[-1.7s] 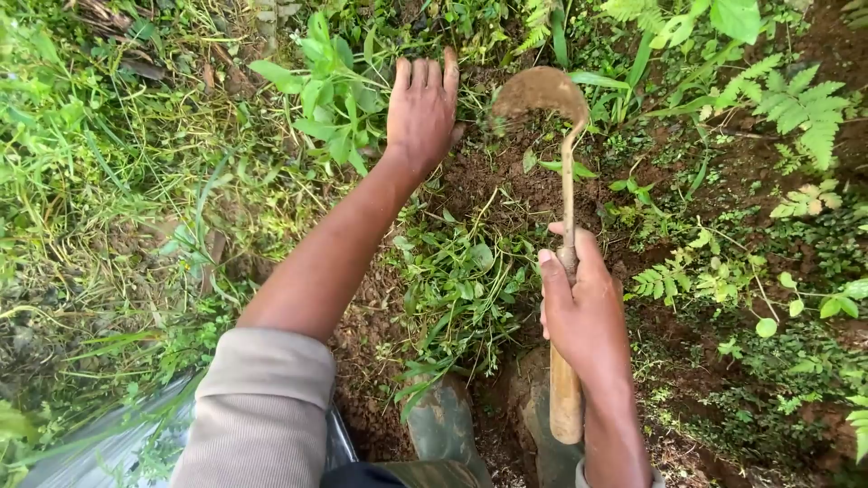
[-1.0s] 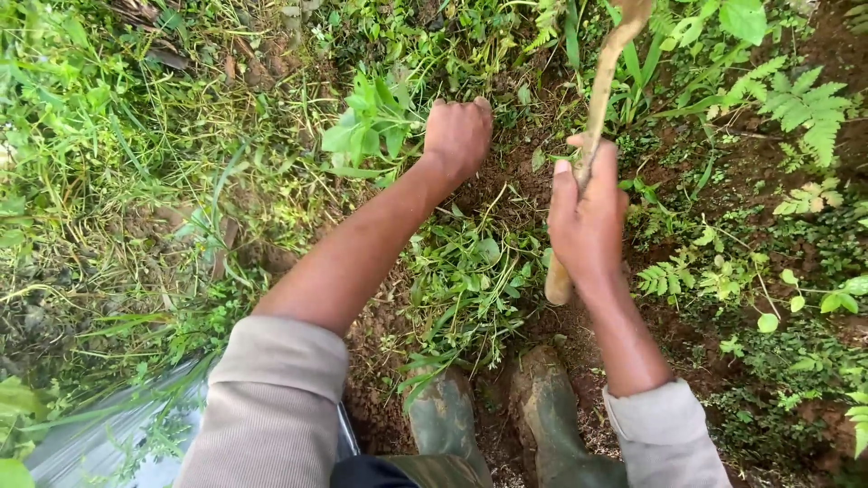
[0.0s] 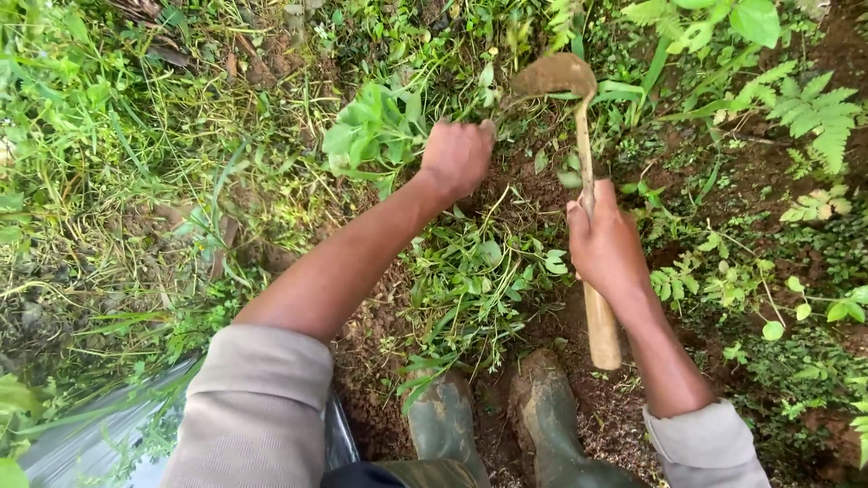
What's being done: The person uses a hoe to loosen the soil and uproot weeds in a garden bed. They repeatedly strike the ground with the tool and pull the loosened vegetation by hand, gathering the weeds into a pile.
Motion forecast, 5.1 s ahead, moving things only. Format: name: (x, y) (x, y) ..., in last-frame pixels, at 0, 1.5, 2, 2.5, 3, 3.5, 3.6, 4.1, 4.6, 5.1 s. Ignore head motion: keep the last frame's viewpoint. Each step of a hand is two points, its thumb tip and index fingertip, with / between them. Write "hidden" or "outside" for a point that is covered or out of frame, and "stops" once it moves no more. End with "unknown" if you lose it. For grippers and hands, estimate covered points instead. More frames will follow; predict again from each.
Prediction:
sickle-shaped hoe with wooden handle: (586, 169) (629, 204) (664, 130) (608, 134) (594, 144) (568, 179) (567, 182) (607, 225) (663, 178) (649, 199)
bunch of broad-leaved weeds: (380, 133) (363, 133) (366, 138) (370, 144) (371, 148) (375, 147) (379, 152) stops
left hand: (481, 143)/(473, 143) (438, 154)/(456, 149) (457, 154)/(461, 148) (464, 164)/(464, 163) (468, 169)/(463, 171) (475, 178)/(469, 176) (484, 194)/(480, 190) (502, 195)/(496, 131) (492, 216)/(475, 197) (529, 147)/(497, 122)
right hand: (578, 208)/(575, 193) (620, 245)/(623, 242) (644, 194)/(643, 189) (587, 190)/(585, 175) (572, 190)/(572, 176) (557, 227)/(562, 217) (560, 227)/(563, 213) (609, 265)/(613, 270) (648, 232)/(654, 231) (633, 249)/(637, 237)

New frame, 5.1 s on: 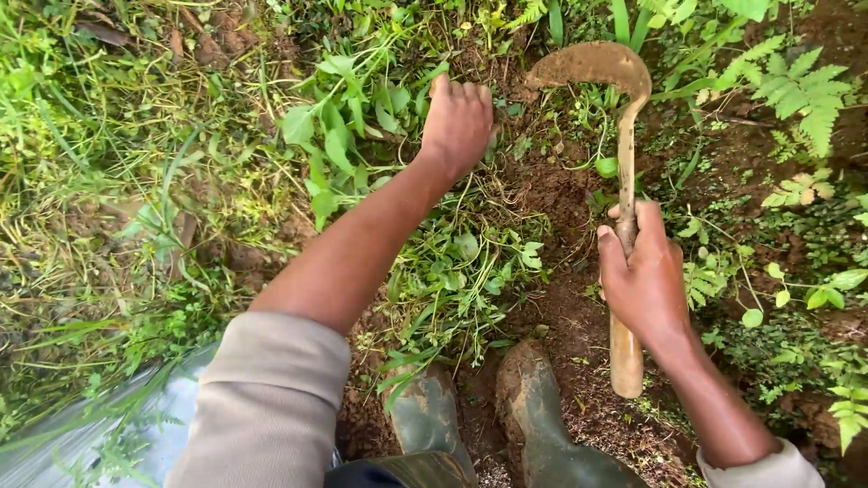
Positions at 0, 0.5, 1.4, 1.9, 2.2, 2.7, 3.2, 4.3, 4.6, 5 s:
sickle-shaped hoe with wooden handle: (627, 183) (575, 172) (579, 211) (591, 246) (584, 180) (562, 271) (489, 184) (550, 123) (575, 98) (580, 135)
bunch of broad-leaved weeds: (339, 142) (339, 142) (328, 154) (325, 172) (320, 174) (331, 220) (289, 290) (344, 244) stops
tangled pile of pulled weeds: (458, 278) (458, 278) (458, 278) (458, 278) (458, 278) (470, 293) (452, 291) (456, 283) stops
left hand: (502, 129)/(467, 103) (463, 117)/(456, 113) (464, 183)/(452, 188) (478, 214)/(474, 199) (486, 232)/(480, 191) (449, 263)/(434, 235) (441, 286)/(426, 245) (432, 267)/(411, 225) (457, 208)/(438, 155) (479, 131)/(457, 71)
right hand: (610, 236)/(615, 224) (562, 218)/(563, 213) (567, 254)/(564, 241) (592, 296)/(586, 277) (570, 225)/(562, 221) (568, 305)/(573, 314) (484, 202)/(482, 208) unknown

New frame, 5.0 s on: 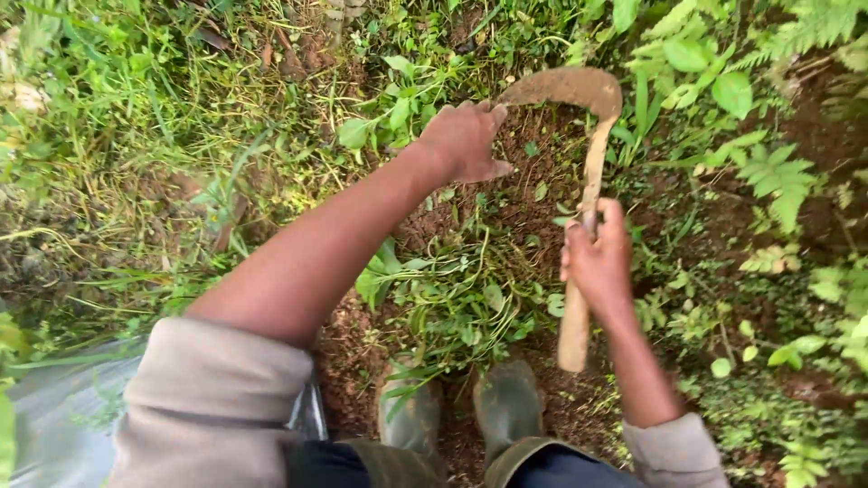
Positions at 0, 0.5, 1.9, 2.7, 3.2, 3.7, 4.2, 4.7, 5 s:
sickle-shaped hoe with wooden handle: (591, 190) (580, 163) (577, 154) (572, 151) (575, 132) (558, 132) (566, 161) (560, 124) (569, 133)
clump of thin-stemmed leafy weeds: (396, 111) (387, 109) (382, 118) (392, 110) (391, 114) (386, 126) (392, 126) (381, 129) (381, 130)
left hand: (509, 172)/(499, 122) (490, 139)/(484, 82) (442, 123)/(464, 112) (462, 117)/(471, 96) (466, 124)/(456, 112) (467, 127)/(468, 104) (458, 145)/(467, 117) (457, 135)/(458, 124) (454, 133)/(457, 123)
right hand: (578, 232)/(581, 210) (560, 198)/(572, 192) (555, 189)/(557, 186) (552, 192)/(560, 189) (552, 172)/(558, 163) (550, 168)/(549, 154) (555, 193)/(560, 189) (543, 157)/(547, 149) (549, 172)/(556, 166)

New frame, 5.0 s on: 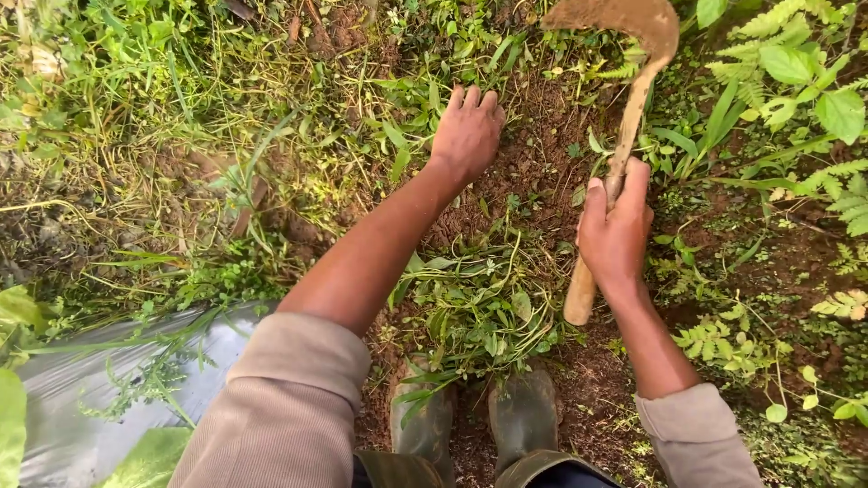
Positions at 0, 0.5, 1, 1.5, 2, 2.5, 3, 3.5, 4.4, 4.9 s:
sickle-shaped hoe with wooden handle: (625, 141) (628, 157) (635, 143) (617, 150) (628, 136) (625, 153) (621, 158) (632, 160) (628, 160) (626, 183)
clump of thin-stemmed leafy weeds: (410, 119) (412, 120) (417, 104) (408, 98) (408, 103) (406, 105) (406, 105) (406, 105) (406, 105) (413, 115)
left hand: (489, 128)/(493, 116) (508, 127)/(499, 107) (563, 85)/(516, 84) (510, 86)/(506, 84) (500, 90)/(515, 75) (531, 111)/(508, 87) (506, 104)/(500, 103) (498, 112)/(497, 110) (508, 108)/(493, 118) (498, 124)/(493, 126)
right hand: (597, 183)/(606, 177) (607, 198)/(613, 179) (607, 184)/(619, 173) (599, 187)/(608, 178) (599, 182)/(606, 174) (601, 193)/(608, 183) (600, 199)/(609, 188) (602, 204)/(609, 197) (597, 207)/(602, 193) (600, 220)/(603, 202)

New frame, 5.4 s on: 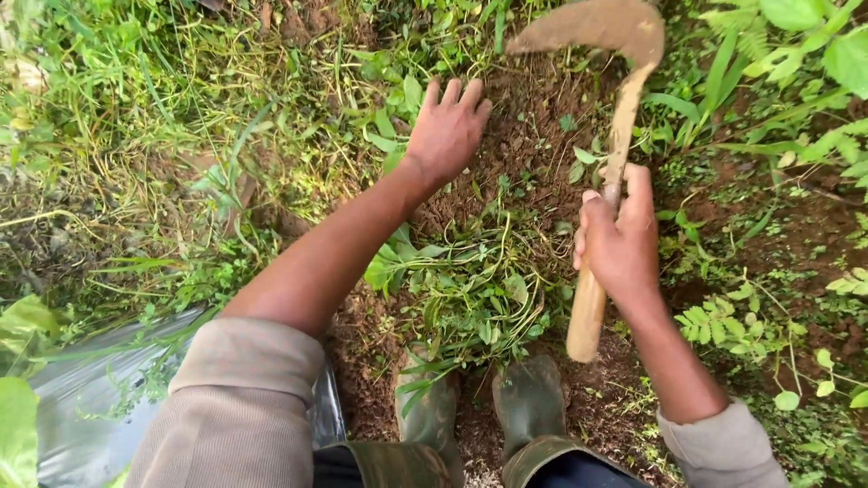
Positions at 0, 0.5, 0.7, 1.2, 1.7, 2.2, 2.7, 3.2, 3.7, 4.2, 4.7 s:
sickle-shaped hoe with wooden handle: (617, 152) (623, 177) (599, 197) (610, 183) (614, 160) (585, 198) (611, 186) (595, 194) (604, 197) (604, 176) (596, 199)
clump of thin-stemmed leafy weeds: (397, 115) (401, 123) (401, 123) (383, 117) (377, 119) (388, 132) (391, 128) (398, 123) (382, 123) (373, 125) (371, 141)
left hand: (467, 128)/(485, 102) (481, 125)/(472, 100) (489, 135)/(465, 119) (462, 116)/(470, 90) (451, 111)/(461, 97) (454, 138)/(462, 126) (462, 152)/(468, 115) (484, 132)/(500, 102) (458, 123)/(458, 130) (443, 154)/(446, 154) (428, 189)/(447, 169)
right hand: (595, 199)/(599, 185) (599, 219)/(603, 202) (589, 228)/(594, 208) (588, 224)/(593, 194) (585, 208)/(589, 190) (580, 217)/(586, 207) (593, 225)/(604, 208) (580, 235)/(591, 224) (588, 231)/(592, 220) (581, 221)/(583, 213) (587, 242)/(589, 220)

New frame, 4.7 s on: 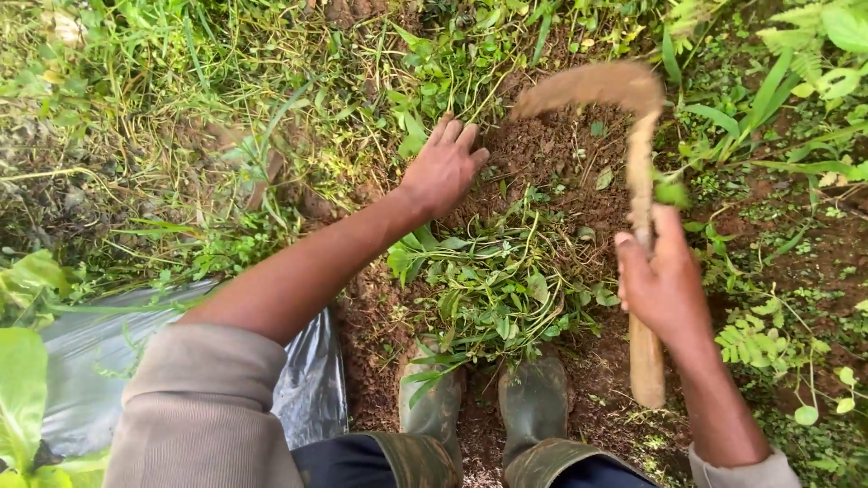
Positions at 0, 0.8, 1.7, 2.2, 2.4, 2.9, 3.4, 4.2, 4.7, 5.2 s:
sickle-shaped hoe with wooden handle: (640, 197) (624, 183) (593, 114) (601, 117) (633, 115) (600, 154) (617, 145) (605, 134) (596, 139) (603, 179)
clump of thin-stemmed leafy weeds: (411, 122) (399, 113) (406, 122) (436, 126) (425, 126) (423, 133) (424, 139) (409, 149) (414, 152) (430, 191)
left hand: (463, 175)/(484, 157) (482, 94)/(446, 54) (468, 93)/(451, 103) (506, 112)/(487, 115) (492, 115)/(473, 123) (495, 122)/(479, 123) (496, 127)/(477, 135) (480, 145)/(461, 145) (482, 162)/(464, 156) (495, 201)/(488, 181)
right hand: (628, 238)/(630, 217) (610, 223)/(626, 199) (581, 152)/(588, 150) (588, 168)/(587, 151) (600, 172)/(606, 144) (596, 194)/(605, 163) (606, 191)/(607, 180) (591, 184)/(589, 168) (590, 182)/(590, 168) (596, 210)/(595, 199)

